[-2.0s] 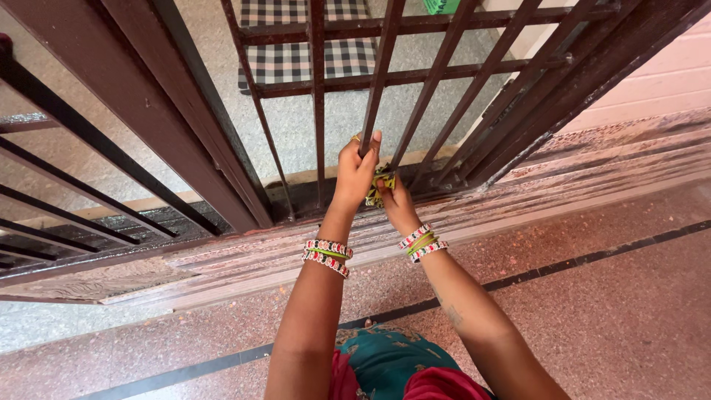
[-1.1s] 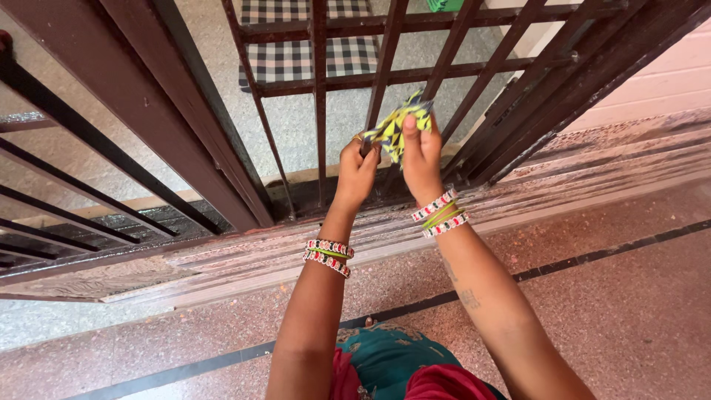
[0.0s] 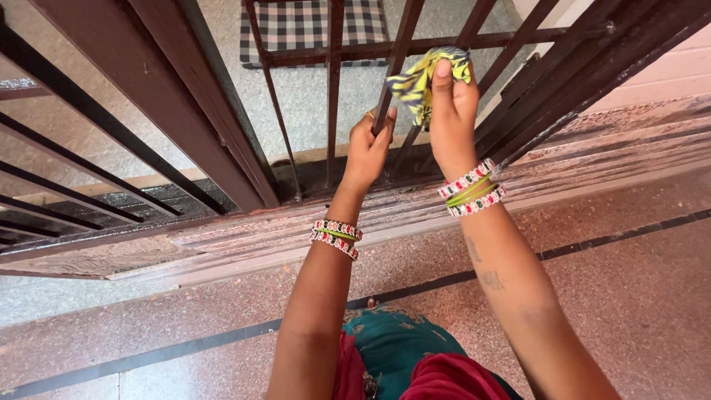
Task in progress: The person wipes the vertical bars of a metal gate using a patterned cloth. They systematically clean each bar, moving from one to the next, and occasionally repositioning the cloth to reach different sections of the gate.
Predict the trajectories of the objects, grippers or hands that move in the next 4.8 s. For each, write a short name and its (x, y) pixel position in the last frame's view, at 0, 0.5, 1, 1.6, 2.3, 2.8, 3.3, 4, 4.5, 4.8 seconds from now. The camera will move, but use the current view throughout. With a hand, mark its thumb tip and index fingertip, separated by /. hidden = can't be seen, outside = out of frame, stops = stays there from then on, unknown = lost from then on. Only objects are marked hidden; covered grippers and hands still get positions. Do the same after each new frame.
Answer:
yellow and black patterned cloth: (429, 80) (404, 125) (391, 163) (424, 89) (404, 149) (408, 133) (425, 89) (394, 161) (430, 82) (429, 75)
left hand: (394, 114)/(389, 133) (389, 127)/(394, 113) (392, 117)/(388, 133) (391, 119)/(386, 135) (389, 117)/(389, 115) (386, 115)/(380, 117) (386, 115)/(380, 112) (385, 116)/(382, 104) (386, 115)/(381, 105) (393, 146)/(389, 116)
right hand: (442, 75)/(428, 88) (414, 119)/(403, 119) (391, 160)/(388, 152) (439, 77)/(423, 103) (400, 148)/(390, 154) (413, 128)/(404, 139) (439, 87)/(425, 113) (397, 155)/(391, 152) (445, 66)/(432, 90) (441, 65)/(428, 87)

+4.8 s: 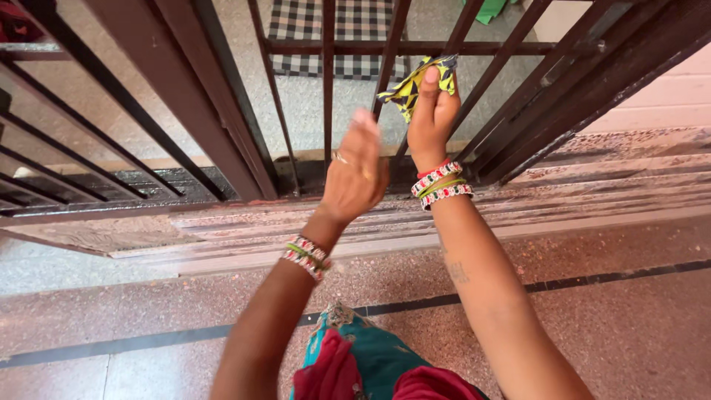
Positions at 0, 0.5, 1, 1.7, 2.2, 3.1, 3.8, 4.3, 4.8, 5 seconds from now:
yellow and black patterned cloth: (421, 83) (407, 126) (389, 164) (428, 82) (401, 142) (413, 109) (395, 152) (413, 124) (414, 98) (408, 122)
left hand: (381, 152)/(375, 121) (339, 138)/(379, 136) (358, 140)/(377, 133) (361, 140)/(372, 133) (357, 138)/(379, 132) (356, 142)/(379, 133) (360, 142)/(376, 131) (361, 145)/(384, 135) stops
right hand: (433, 74)/(421, 95) (412, 123)/(399, 133) (394, 163)/(386, 165) (446, 72)/(440, 107) (409, 139)/(401, 153) (423, 119)/(422, 106) (400, 151)/(401, 144) (414, 124)/(419, 113) (421, 99)/(419, 89) (410, 123)/(410, 114)

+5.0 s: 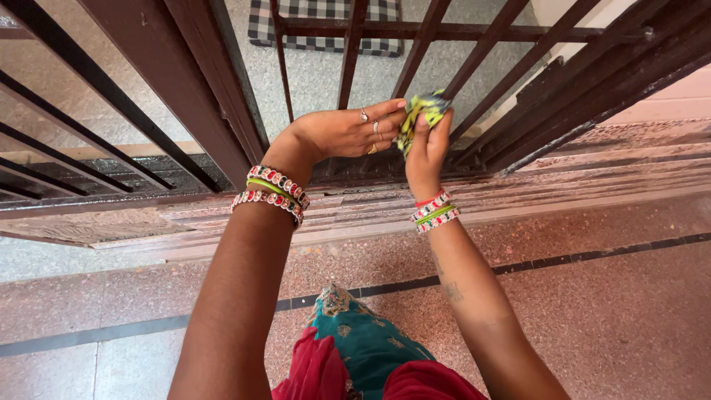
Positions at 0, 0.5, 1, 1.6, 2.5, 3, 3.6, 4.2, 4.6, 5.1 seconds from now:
yellow and black patterned cloth: (421, 116) (394, 154) (452, 68) (444, 48) (409, 138) (432, 94) (394, 164) (439, 94) (401, 158) (447, 84)
left hand: (370, 136)/(395, 126) (370, 134)/(391, 122) (373, 135)/(387, 126) (370, 120)/(379, 109) (375, 134)/(383, 129) (373, 140)/(380, 128) (376, 131)/(384, 127) (378, 142)/(382, 133) stops
right hand: (424, 117)/(424, 107) (399, 151)/(405, 135) (467, 62)/(468, 47) (452, 47)/(447, 33) (413, 134)/(414, 121) (440, 97)/(435, 83) (399, 157)/(399, 145) (450, 96)/(444, 84) (404, 155)/(406, 140) (451, 91)/(454, 82)

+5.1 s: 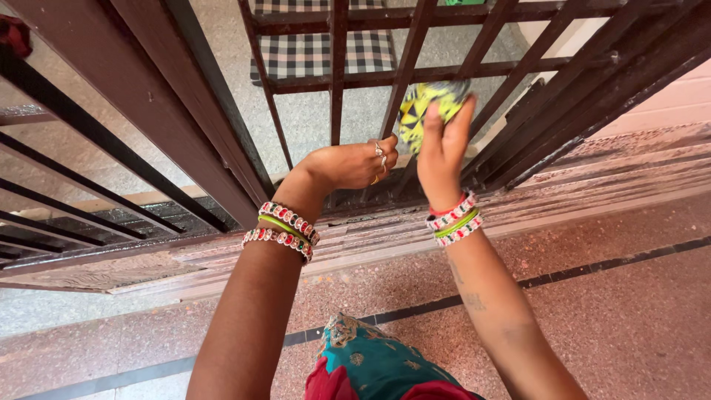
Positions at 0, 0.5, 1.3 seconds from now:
yellow and black patterned cloth: (429, 108) (418, 130) (418, 156)
right hand: (433, 114)/(436, 105) (422, 132)/(423, 126) (426, 158)/(432, 148)

